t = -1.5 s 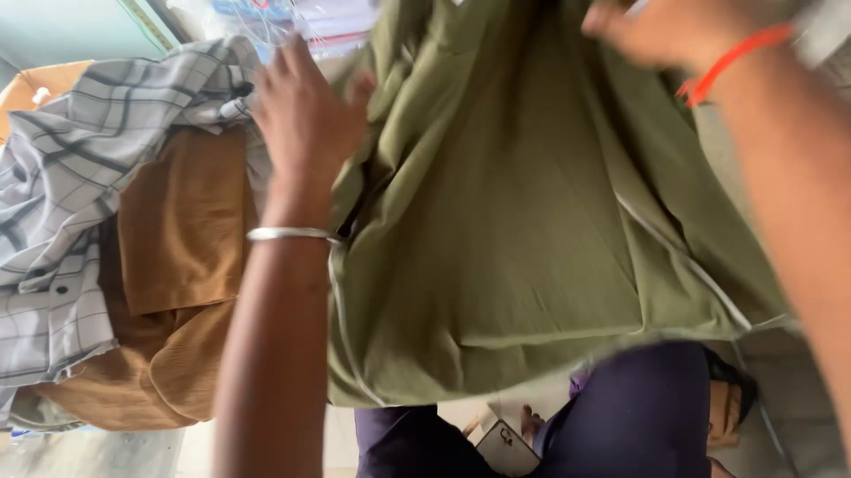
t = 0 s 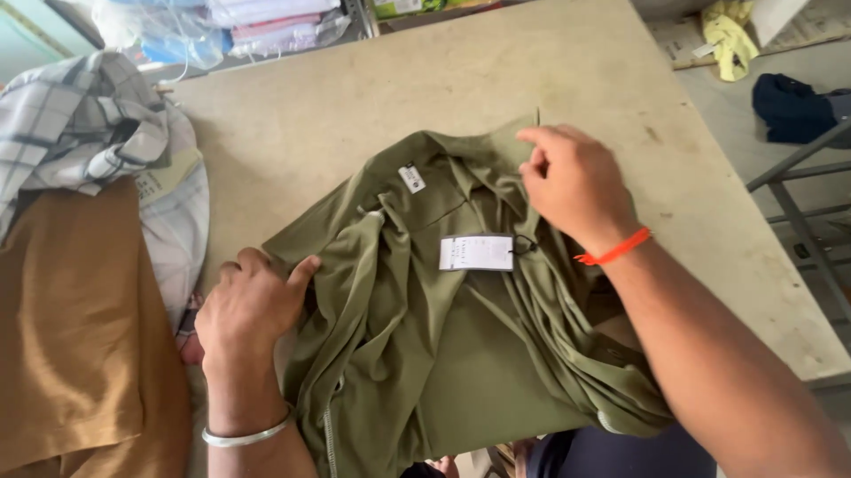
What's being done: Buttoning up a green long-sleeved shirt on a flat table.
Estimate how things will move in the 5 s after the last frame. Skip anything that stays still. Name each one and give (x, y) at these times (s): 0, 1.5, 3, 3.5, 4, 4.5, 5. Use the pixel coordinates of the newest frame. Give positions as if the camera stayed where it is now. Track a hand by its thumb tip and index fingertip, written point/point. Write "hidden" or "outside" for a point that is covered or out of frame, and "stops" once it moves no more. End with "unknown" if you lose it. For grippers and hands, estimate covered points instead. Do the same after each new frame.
left hand: (315, 254)/(260, 261) (454, 249)/(435, 228) (421, 269)/(413, 259) (414, 254)/(419, 249) (413, 289)/(443, 261) (437, 309)/(440, 284) (440, 322)/(424, 305)
right hand: (523, 166)/(524, 143) (493, 192)/(494, 186) (503, 201)/(504, 196) (508, 194)/(506, 193) (486, 244)/(468, 216) (475, 287)/(450, 241) (474, 281)/(483, 265)

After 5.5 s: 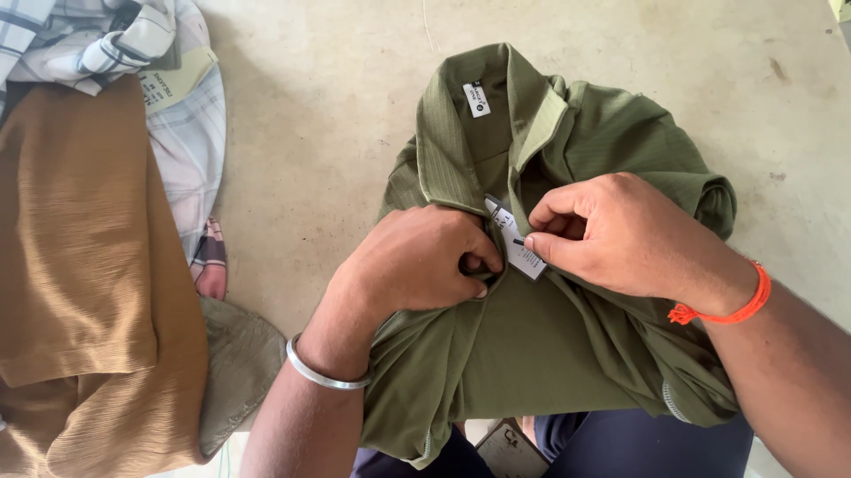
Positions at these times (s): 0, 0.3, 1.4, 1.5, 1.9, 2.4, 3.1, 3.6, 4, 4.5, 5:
olive green button-up shirt: (539, 285) (540, 286) (523, 301) (525, 295) (568, 287) (564, 280) (557, 250) (536, 246) (541, 238) (561, 298) (567, 293)
left hand: (475, 293)/(496, 270) (478, 275)/(490, 261) (501, 168)/(519, 119) (499, 159)/(515, 115) (490, 110)/(486, 65) (473, 122)/(468, 61) (465, 195)/(435, 93) (380, 132)/(377, 88) (394, 176)/(378, 132) (374, 222)/(365, 179) (405, 150)/(408, 139)
right hand: (528, 243)/(534, 232) (529, 238)/(537, 229) (541, 304)/(540, 201) (555, 316)/(557, 208) (727, 472)/(758, 414) unknown

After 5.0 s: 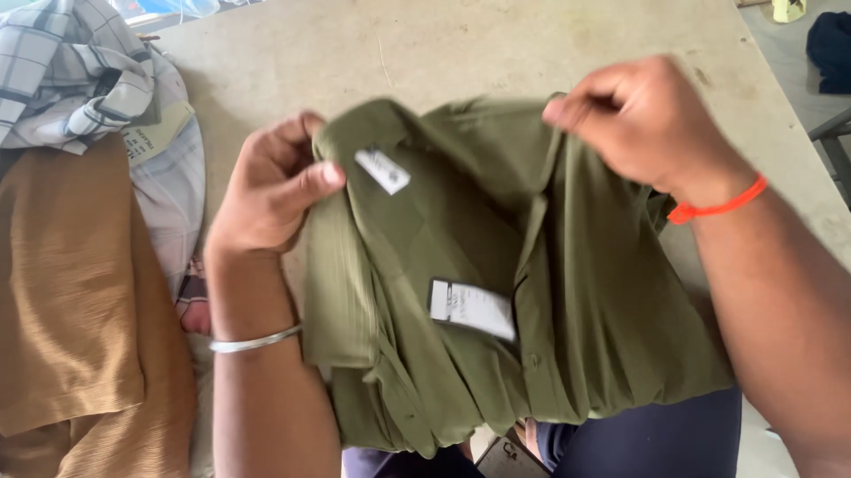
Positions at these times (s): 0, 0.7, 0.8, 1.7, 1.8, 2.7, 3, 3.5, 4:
olive green button-up shirt: (512, 285) (532, 260) (528, 261) (524, 265) stops
left hand: (346, 169)/(351, 160) (445, 179)/(389, 53) (446, 192)/(422, 77) (444, 152)/(437, 152) (443, 155)/(437, 154) (467, 267)/(447, 254) (455, 272)/(449, 248) (451, 277)/(468, 245) (468, 283)/(449, 261)
right hand: (553, 113)/(560, 118) (565, 130)/(562, 108) (575, 123)/(569, 107) (516, 148)/(512, 140) (509, 148)/(506, 142) (511, 154)/(510, 153) (531, 148)/(514, 152) (517, 158)/(519, 148) (495, 271)/(537, 267)

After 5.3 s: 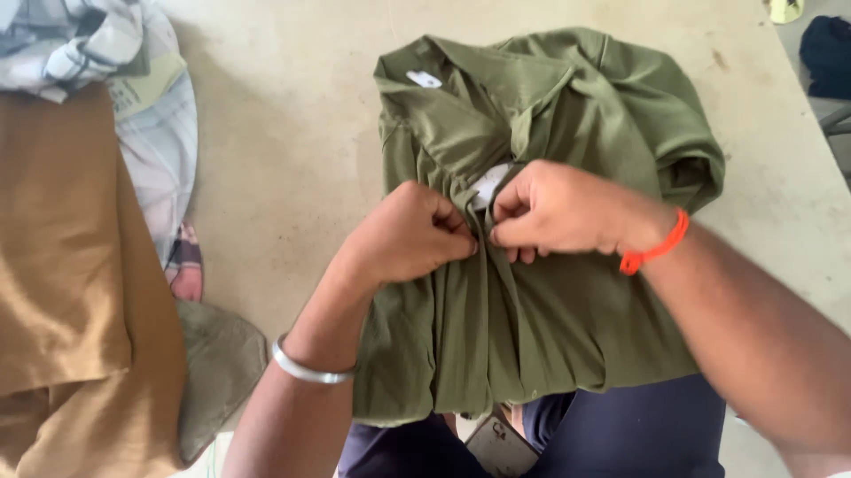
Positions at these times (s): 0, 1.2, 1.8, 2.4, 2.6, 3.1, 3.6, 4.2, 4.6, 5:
olive green button-up shirt: (525, 259) (524, 220) (521, 219) (521, 221) (521, 221) (527, 224) (525, 219) (525, 216) (527, 228) (527, 236)
left hand: (468, 247)/(461, 245) (474, 229)/(461, 233) (475, 228)/(465, 228) (473, 227)/(463, 229) (474, 225)/(464, 229) (475, 223)/(469, 226) (471, 213)/(472, 216) (472, 216)/(471, 222) (473, 214)/(469, 216) (469, 248)/(450, 170)
right hand: (496, 239)/(509, 249) (496, 247)/(510, 247) (485, 240)/(504, 240) (494, 229)/(502, 227) (494, 230)/(504, 232) (505, 226)/(498, 221) (490, 223)/(500, 215) (482, 231)/(498, 222) (508, 207)/(507, 200) (502, 245)/(505, 148)

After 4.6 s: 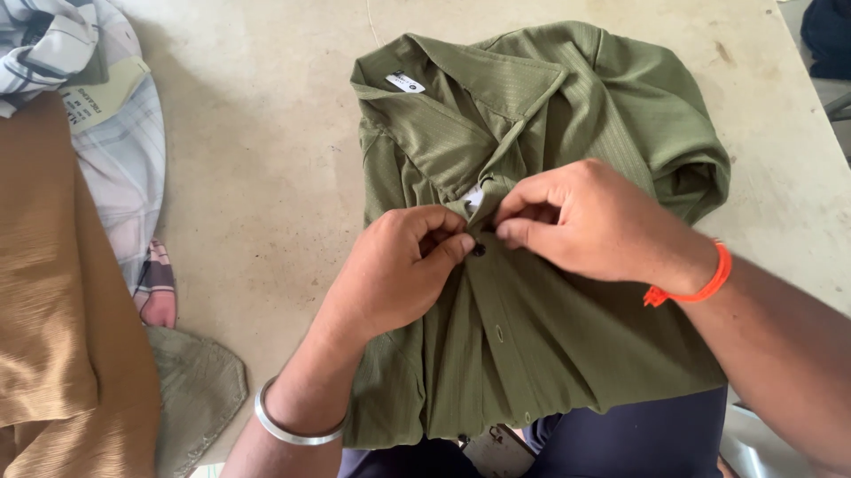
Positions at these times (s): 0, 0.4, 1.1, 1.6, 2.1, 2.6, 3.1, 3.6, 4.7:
olive green button-up shirt: (525, 259) (524, 260) (504, 239) (512, 239) (511, 251) (498, 231) stops
left hand: (465, 244)/(461, 244) (462, 276)/(439, 189) (401, 151)/(382, 91) (450, 282)/(439, 262) (447, 292)/(444, 274) (448, 285)/(443, 273) (461, 281)/(453, 273) (462, 276)/(458, 266) (472, 285)/(462, 275)
right hand: (504, 237)/(503, 226) (498, 269)/(499, 161) (504, 126)/(500, 61) (508, 123)/(505, 57) (497, 218)/(552, 243) (497, 267)/(515, 268) (493, 269)/(493, 265) (493, 282)/(485, 276) (495, 275)/(488, 275)

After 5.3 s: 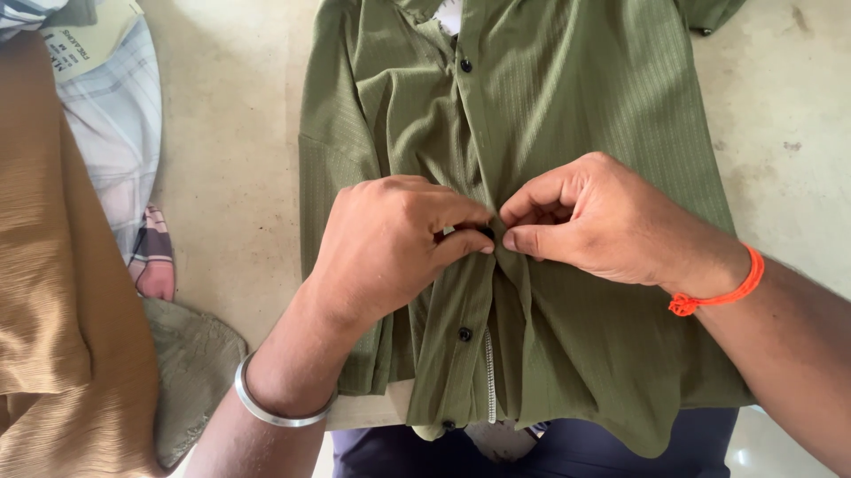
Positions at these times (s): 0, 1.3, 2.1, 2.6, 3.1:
olive green button-up shirt: (512, 183) (513, 186) (516, 185) (527, 198) (549, 200)
left hand: (488, 242)/(482, 221) (491, 235)/(477, 214) (487, 231)/(493, 221) (502, 237)/(480, 192) (505, 221)/(482, 119)
right hand: (511, 241)/(500, 240) (509, 221)/(491, 223) (516, 211)/(508, 231) (596, 366)/(627, 360) outside

